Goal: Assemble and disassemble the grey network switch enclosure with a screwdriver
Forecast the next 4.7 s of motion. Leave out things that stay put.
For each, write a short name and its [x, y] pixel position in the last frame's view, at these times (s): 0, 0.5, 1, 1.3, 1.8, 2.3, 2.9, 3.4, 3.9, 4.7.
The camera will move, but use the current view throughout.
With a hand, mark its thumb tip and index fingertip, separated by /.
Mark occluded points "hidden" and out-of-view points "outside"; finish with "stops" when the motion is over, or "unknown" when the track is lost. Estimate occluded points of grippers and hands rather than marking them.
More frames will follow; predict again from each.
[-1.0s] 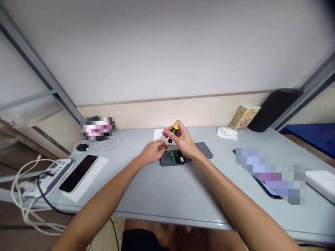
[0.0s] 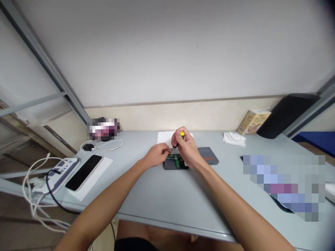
right hand: [177, 130]/[176, 136] [175, 132]/[179, 134] [180, 129]/[180, 134] [184, 125]/[181, 133] [178, 130]/[181, 133] [179, 131]/[177, 135] [182, 129]/[178, 131] [184, 126]/[182, 132] [178, 132]/[180, 136] [178, 132]/[180, 135]

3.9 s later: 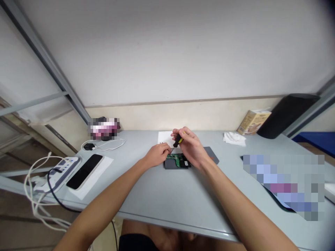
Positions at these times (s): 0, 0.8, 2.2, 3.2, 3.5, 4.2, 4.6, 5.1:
right hand: [179, 131]/[181, 135] [179, 131]/[181, 134] [180, 130]/[182, 136] [184, 127]/[184, 134] [182, 128]/[180, 131] [181, 129]/[180, 132] [188, 124]/[180, 130] [182, 127]/[178, 133]

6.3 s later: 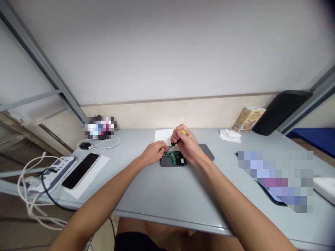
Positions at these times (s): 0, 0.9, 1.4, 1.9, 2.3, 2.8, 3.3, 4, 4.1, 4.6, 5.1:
right hand: [176, 126]/[181, 135] [181, 123]/[182, 132] [183, 123]/[185, 131] [183, 124]/[185, 132] [178, 126]/[179, 131] [175, 128]/[175, 132] [178, 126]/[175, 130] [178, 126]/[175, 130] [176, 127]/[177, 132] [180, 124]/[175, 127] [181, 122]/[178, 131]

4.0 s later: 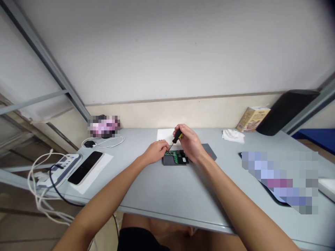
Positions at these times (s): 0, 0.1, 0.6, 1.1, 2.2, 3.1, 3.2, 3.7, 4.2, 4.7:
black and yellow screwdriver: [176, 137] [177, 138] [177, 137] [177, 140] [183, 132] [200, 144] [199, 145] [189, 147] [184, 147] [204, 126]
switch base with green circuit board: [175, 158] [175, 158] [175, 158] [175, 158] [175, 158] [175, 157] [174, 157] [175, 157] [180, 157] [184, 157]
grey switch cover: [208, 152] [208, 152] [208, 152] [208, 152] [208, 152] [198, 152] [197, 153] [186, 157] [182, 155] [184, 154]
left hand: [164, 148]/[169, 153] [164, 148]/[169, 153] [164, 148]/[169, 152] [164, 148]/[168, 153] [164, 148]/[169, 153] [166, 168]/[175, 145] [166, 166]/[174, 144] [170, 166]/[176, 146] [175, 167]/[179, 144] [178, 161]/[179, 152]
right hand: [180, 125]/[177, 129] [178, 126]/[179, 132] [182, 124]/[177, 127] [183, 122]/[180, 131] [181, 123]/[183, 124] [201, 162]/[192, 146] [203, 161]/[193, 147] [190, 165]/[183, 151] [183, 165]/[178, 150] [195, 125]/[195, 121]

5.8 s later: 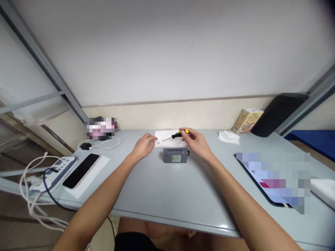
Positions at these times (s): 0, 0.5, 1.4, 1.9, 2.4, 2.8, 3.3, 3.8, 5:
black and yellow screwdriver: [177, 135] [174, 136] [177, 135] [183, 130] [193, 131] [188, 134] [185, 135] stops
small black screw: [157, 142] [157, 142] [159, 142] [164, 140] [170, 146] [172, 148] stops
left hand: [154, 140]/[158, 140] [156, 142]/[159, 143] [159, 142]/[161, 143] [164, 142]/[165, 142] [161, 143]/[164, 145] [164, 148]/[166, 151] [166, 151]/[169, 152] stops
right hand: [181, 131]/[178, 131] [179, 131]/[177, 132] [183, 128]/[179, 129] [191, 122]/[187, 125] [205, 118]/[196, 125] [196, 121]/[190, 128] [191, 123]/[186, 129] stops

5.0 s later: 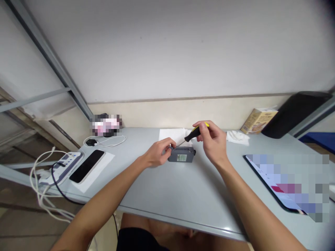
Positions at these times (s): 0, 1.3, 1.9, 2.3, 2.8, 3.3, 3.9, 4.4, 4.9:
black and yellow screwdriver: [192, 135] [185, 133] [188, 132] [190, 133] [192, 133] [196, 132] [184, 135] [179, 135] [180, 135]
left hand: [169, 150]/[174, 151] [173, 150]/[177, 150] [172, 151]/[177, 150] [172, 151]/[177, 150] [173, 153]/[177, 151] [172, 154]/[177, 150] [154, 136]/[158, 137] [159, 140]/[162, 140] [160, 139]/[162, 139]
right hand: [199, 123]/[193, 128] [188, 132]/[185, 120] [191, 131]/[189, 120] [188, 132]/[195, 123] [188, 128]/[195, 123] [207, 119]/[201, 125] [193, 126]/[190, 130] [188, 130]/[185, 131] [188, 130]/[186, 131]

